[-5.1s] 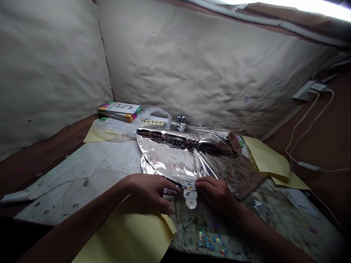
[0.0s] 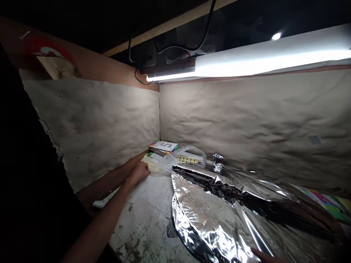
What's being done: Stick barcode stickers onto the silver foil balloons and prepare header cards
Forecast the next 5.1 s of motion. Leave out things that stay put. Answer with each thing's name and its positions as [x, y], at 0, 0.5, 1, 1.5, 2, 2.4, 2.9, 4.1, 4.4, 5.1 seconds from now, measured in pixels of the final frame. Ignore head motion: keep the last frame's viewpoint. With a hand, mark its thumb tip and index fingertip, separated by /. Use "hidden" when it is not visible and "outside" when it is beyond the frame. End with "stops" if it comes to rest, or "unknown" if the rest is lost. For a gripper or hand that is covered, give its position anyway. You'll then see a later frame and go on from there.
yellow barcode sticker sheet: [188, 159] [187, 159] [196, 148] [205, 135] [205, 176] [222, 184] [217, 191] [208, 189] [203, 187] [207, 183]
left hand: [149, 170]/[148, 169] [164, 176]/[169, 166] [167, 182]/[172, 169] [166, 180]/[171, 167] [208, 191]/[209, 169] [234, 193]/[238, 171] [229, 181]/[234, 180] [231, 182]/[237, 183] [230, 183]/[237, 184] [223, 179]/[235, 180]

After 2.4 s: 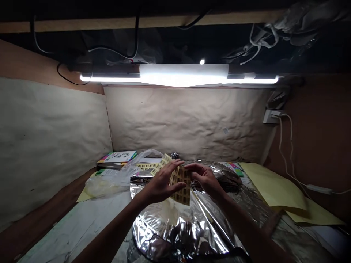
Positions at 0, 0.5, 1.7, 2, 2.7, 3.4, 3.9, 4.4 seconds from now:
yellow barcode sticker sheet: [175, 180] [172, 188] [164, 189] [160, 189] [164, 183] [166, 186] [102, 202] [71, 251]
left hand: [184, 184]/[185, 165] [179, 176]/[183, 174] [181, 176]/[184, 175] [180, 177]/[185, 176] [175, 175]/[184, 173] [176, 173]/[183, 168] [113, 163]/[123, 171] [141, 183]/[149, 181]
right hand: [188, 173]/[185, 169] [186, 174]/[182, 172] [186, 176]/[183, 174] [187, 175]/[183, 175] [195, 166]/[194, 169] [190, 175]/[188, 175] [186, 240]/[188, 243] [189, 239]/[188, 243]

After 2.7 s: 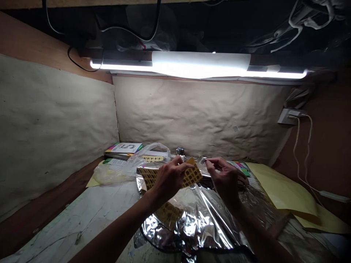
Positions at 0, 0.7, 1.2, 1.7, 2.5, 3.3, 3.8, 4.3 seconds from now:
yellow barcode sticker sheet: [171, 177] [174, 180] [110, 190] [84, 231] [95, 241] outside outside outside
silver foil balloon: [191, 216] [191, 216] [191, 216] [191, 216] [191, 216] [183, 195] [180, 196] [180, 193]
left hand: [184, 170]/[193, 168] [185, 168]/[192, 163] [122, 153]/[131, 162] [149, 174]/[155, 173] [160, 204]/[169, 198] [169, 251]/[183, 214] outside/[189, 221] [178, 260]/[187, 219]
right hand: [205, 162]/[204, 165] [200, 170]/[199, 171] [192, 233]/[193, 235] [194, 232]/[193, 236] [200, 250]/[189, 239] [198, 218]/[204, 223] [194, 215]/[197, 218] [194, 209]/[199, 209]

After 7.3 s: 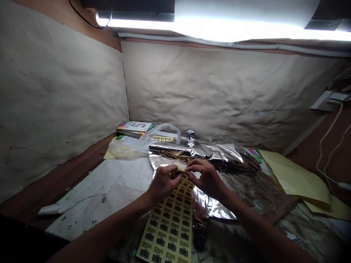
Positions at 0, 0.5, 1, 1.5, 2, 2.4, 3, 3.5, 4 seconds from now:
yellow barcode sticker sheet: [169, 219] [168, 219] [170, 217] [167, 217] [151, 229] [150, 230] [148, 228] [156, 220] [164, 243]
silver foil balloon: [206, 199] [206, 199] [206, 199] [206, 199] [206, 199] [206, 199] [206, 199] [208, 184] [195, 167]
left hand: [183, 174]/[182, 178] [184, 174]/[184, 174] [179, 173]/[187, 171] [182, 175]/[190, 174] [174, 182]/[182, 175] [172, 183]/[179, 177] [170, 182]/[176, 176] [171, 174]/[180, 160] [181, 251]/[201, 207]
right hand: [187, 173]/[185, 174] [188, 169]/[186, 172] [194, 164]/[193, 167] [188, 172]/[184, 167] [199, 191]/[201, 194] [202, 204]/[206, 208] [207, 203]/[203, 194] [212, 211]/[207, 211] [209, 173]/[215, 179]

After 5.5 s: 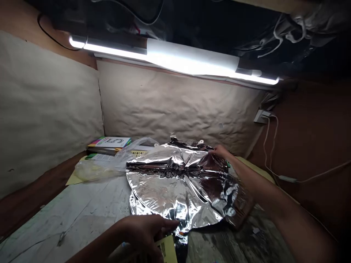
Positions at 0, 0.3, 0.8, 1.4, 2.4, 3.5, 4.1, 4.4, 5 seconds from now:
yellow barcode sticker sheet: [160, 251] [156, 240] [152, 229] [157, 230] [157, 235] outside outside outside outside
silver foil balloon: [184, 154] [181, 158] [180, 161] stops
silver foil balloon: [178, 197] [178, 197] [178, 197] [178, 197] [178, 197] [178, 197] [178, 197] [178, 197] [169, 195]
left hand: outside/[178, 222] [163, 228]/[171, 194] [158, 191]/[160, 186] [159, 184]/[156, 190] [159, 186]/[156, 179] [151, 206]/[154, 196] [150, 207]/[155, 196] [150, 210]/[160, 197] [149, 253]/[167, 234]
right hand: [209, 153]/[212, 153] [201, 152]/[202, 149] [162, 195]/[159, 181] [162, 186]/[158, 186] [160, 195]/[157, 193] [183, 219]/[185, 221] [183, 218]/[182, 210] [189, 232]/[180, 231] [189, 225]/[186, 228]

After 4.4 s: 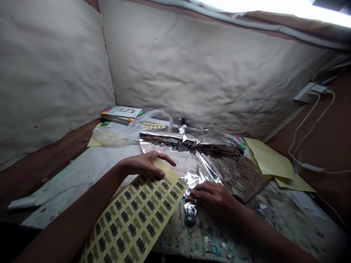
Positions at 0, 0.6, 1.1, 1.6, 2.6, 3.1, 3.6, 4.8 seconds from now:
yellow barcode sticker sheet: [134, 218] [138, 226] [143, 226] [142, 226] [148, 210] [150, 211] [161, 203] [180, 192]
silver foil balloon: [189, 166] [189, 167] [186, 163] [185, 160] [190, 138] [197, 131] hidden [195, 134]
left hand: [166, 177]/[174, 167] [166, 211]/[180, 198] [166, 218]/[184, 187] [166, 217]/[188, 184] [163, 223]/[186, 188] [163, 222]/[186, 189] [159, 219]/[186, 187] [172, 161]/[170, 164]
right hand: [200, 199]/[191, 196] [200, 193]/[197, 195] [197, 187]/[200, 189] [199, 176]/[203, 178] [185, 124]/[187, 121] [223, 139]/[228, 141] unknown

